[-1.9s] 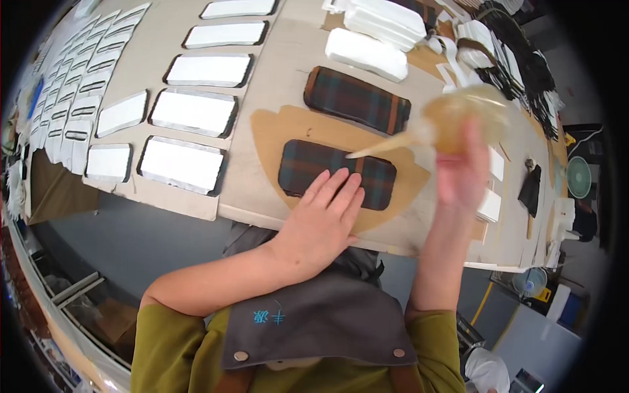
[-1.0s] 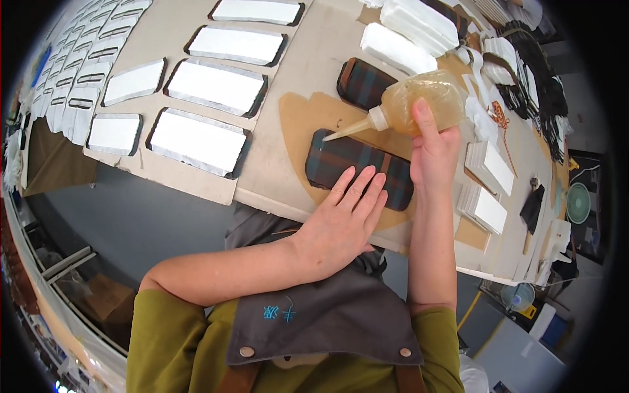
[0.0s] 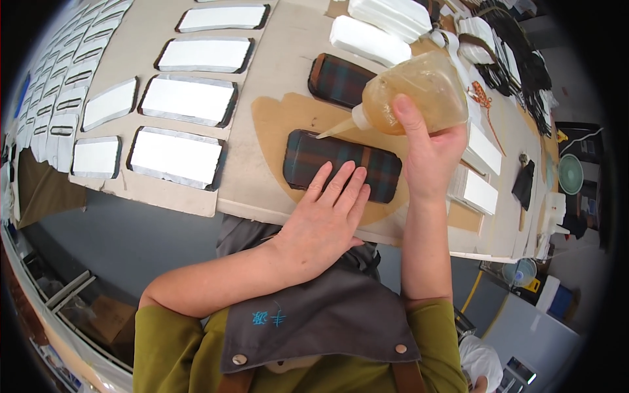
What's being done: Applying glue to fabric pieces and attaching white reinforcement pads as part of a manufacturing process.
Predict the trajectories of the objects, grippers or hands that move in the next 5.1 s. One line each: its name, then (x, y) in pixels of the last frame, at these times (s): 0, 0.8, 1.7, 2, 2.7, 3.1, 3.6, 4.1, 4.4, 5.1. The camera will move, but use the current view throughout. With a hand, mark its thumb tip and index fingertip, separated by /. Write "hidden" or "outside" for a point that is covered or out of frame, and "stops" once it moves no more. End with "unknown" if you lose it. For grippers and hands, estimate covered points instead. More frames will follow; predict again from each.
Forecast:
translucent glue squeeze bottle: (413, 96) (484, 150) (477, 180) (480, 157) (425, 145) (463, 167) (553, 244) (492, 230) (496, 233) (499, 228)
left hand: (357, 243)/(364, 189) (345, 234)/(358, 184) (338, 217)/(357, 176) (271, 160)/(276, 148) (275, 172)/(283, 161) (318, 194)/(340, 180) (326, 199)/(341, 178) (367, 100)/(371, 92) (379, 46)/(371, 42) (359, 28)/(356, 30)
right hand: (396, 98)/(423, 78) (468, 147)/(487, 130) (475, 178)/(477, 156) (494, 157)/(488, 126) (402, 152)/(433, 111) (439, 172)/(469, 139) (552, 249)/(553, 225) (486, 230)/(492, 215) (489, 233)/(496, 219) (447, 92)/(443, 72)

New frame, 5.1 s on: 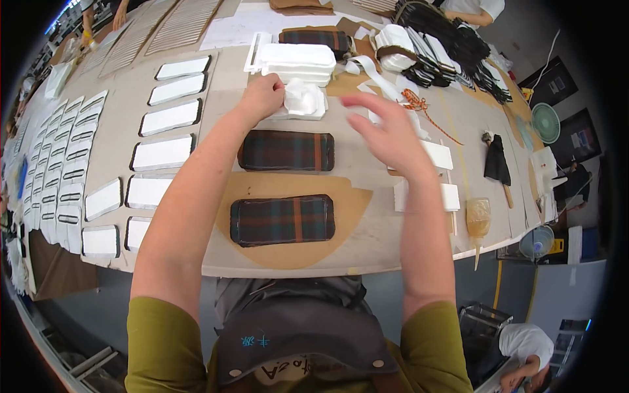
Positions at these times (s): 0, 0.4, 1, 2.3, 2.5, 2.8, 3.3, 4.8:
thin white fabric pad: (300, 96) (197, 57) (298, 133) (287, 148) (287, 148) (288, 149) (275, 147) (303, 152)
left hand: (278, 91)/(276, 93) (188, 61)/(194, 60) (233, 114)/(262, 112) (257, 154)/(239, 155) (256, 155)/(238, 156) (255, 156)/(242, 156) (253, 154)/(241, 152) (303, 144)/(309, 136)
right hand: (352, 120)/(344, 103) (312, 112)/(304, 107) (301, 144)/(299, 125) (304, 160)/(310, 135) (304, 161)/(309, 136) (305, 159)/(311, 130) (288, 160)/(286, 153) (336, 140)/(337, 134)

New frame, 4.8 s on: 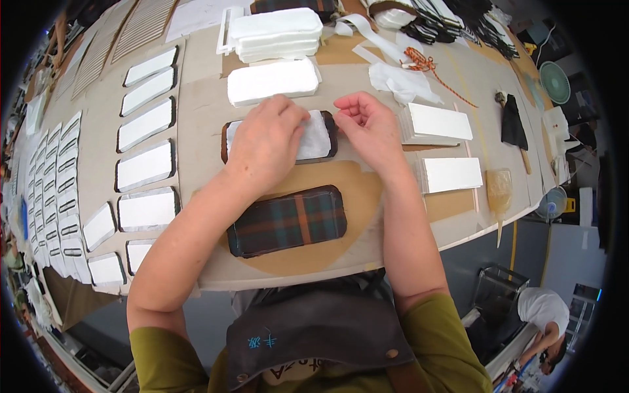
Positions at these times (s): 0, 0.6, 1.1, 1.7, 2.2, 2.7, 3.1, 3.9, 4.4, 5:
thin white fabric pad: (300, 138) (302, 139) (294, 143) (292, 137) (297, 136) (260, 143) (258, 145) (276, 140) (283, 134) (277, 138)
thin white fabric pad: (273, 80) (273, 80) (273, 80) (273, 80) (273, 80) (273, 80) (273, 80) (273, 80) (273, 80) (295, 75)
left hand: (298, 128)/(304, 117) (293, 116)/(302, 106) (304, 117)/(303, 112) (288, 121)/(286, 115) (298, 137)/(304, 121) (221, 153)/(236, 142) (220, 137)/(236, 125) (249, 176)/(250, 149) (284, 168)/(291, 149) (282, 74)/(274, 74)
right hand: (338, 117)/(337, 108) (331, 120)/(331, 109) (328, 120)/(330, 109) (327, 120)/(328, 108) (329, 117)/(329, 105) (290, 142)/(281, 131) (293, 145)/(283, 132) (316, 139)/(315, 135) (333, 131)/(326, 127) (323, 82)/(313, 62)

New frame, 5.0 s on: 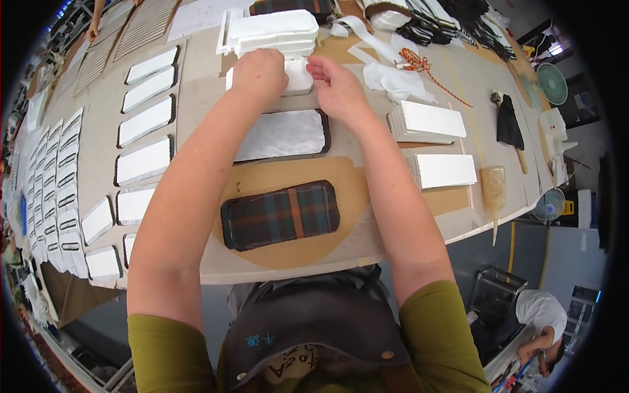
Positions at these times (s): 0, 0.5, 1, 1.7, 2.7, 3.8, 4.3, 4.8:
thin white fabric pad: (292, 75) (289, 73) (151, 71) (270, 203) (275, 218) (260, 222) stops
left hand: (280, 74)/(271, 73) (271, 73)/(266, 74) (132, 82)/(136, 78) (248, 228)/(244, 192) (246, 232)/(234, 235) (209, 242)/(206, 228) (223, 237)/(219, 223) (231, 219)/(223, 214)
right hand: (319, 81)/(310, 62) (318, 84)/(305, 69) (313, 87)/(304, 71) (292, 197)/(284, 178) (302, 215)/(300, 190) (294, 227)/(281, 219) (294, 230)/(278, 218) (293, 230)/(276, 218)

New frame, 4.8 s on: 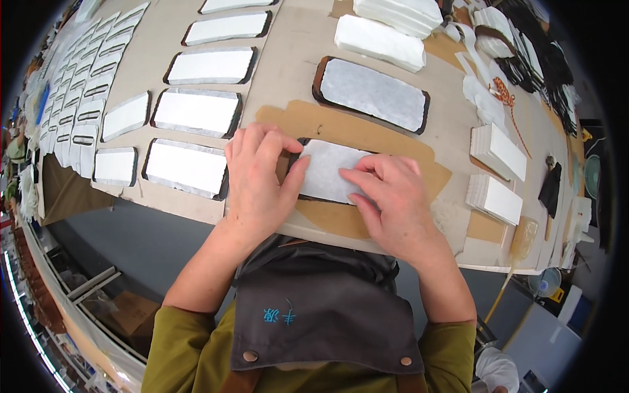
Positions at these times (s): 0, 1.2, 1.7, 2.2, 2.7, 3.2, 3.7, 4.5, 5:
thin white fabric pad: (342, 173) (377, 179) (377, 182) (355, 177) stops
left hand: (297, 160)/(294, 150) (372, 194)/(388, 187) (372, 195)/(391, 192) (305, 179)/(323, 171) (295, 178)/(309, 166) (308, 206)/(323, 192) (430, 202)/(460, 186) (486, 209)/(491, 170) (495, 196)/(494, 162)
right hand: (361, 197)/(352, 178) (412, 177)/(414, 167) (408, 169)/(409, 159) (388, 195)/(380, 173) (380, 192)/(363, 162) (392, 204)/(378, 185) (512, 235)/(522, 228) (492, 238)/(501, 231) (484, 234)/(497, 223)

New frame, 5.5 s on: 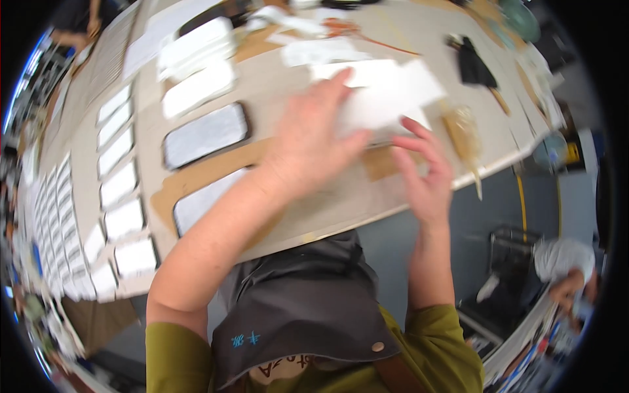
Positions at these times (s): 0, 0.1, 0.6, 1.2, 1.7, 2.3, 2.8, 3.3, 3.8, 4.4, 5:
stiff white rectangular card: (391, 100) (386, 117) (220, 149) (206, 209) (196, 215) (222, 205) (223, 203) (221, 202) (217, 201) (235, 199) (235, 199)
left hand: (361, 137)/(344, 75) (363, 166)/(339, 89) (193, 230)/(157, 198) (194, 240)/(166, 213) (192, 241)/(171, 208) (187, 242)/(189, 212) (199, 234)/(214, 210) (243, 204)/(244, 185) (242, 190)/(244, 181) (240, 173)/(245, 151) (351, 88)/(334, 62)
right hand: (392, 160)/(401, 133) (389, 166)/(395, 124) (235, 188)/(227, 131) (233, 220)/(212, 197) (233, 221)/(212, 198) (281, 177)/(278, 169) (275, 182)/(273, 172) (273, 186)/(272, 175) (274, 185)/(274, 168) (280, 196)/(277, 164) (382, 143)/(383, 133)

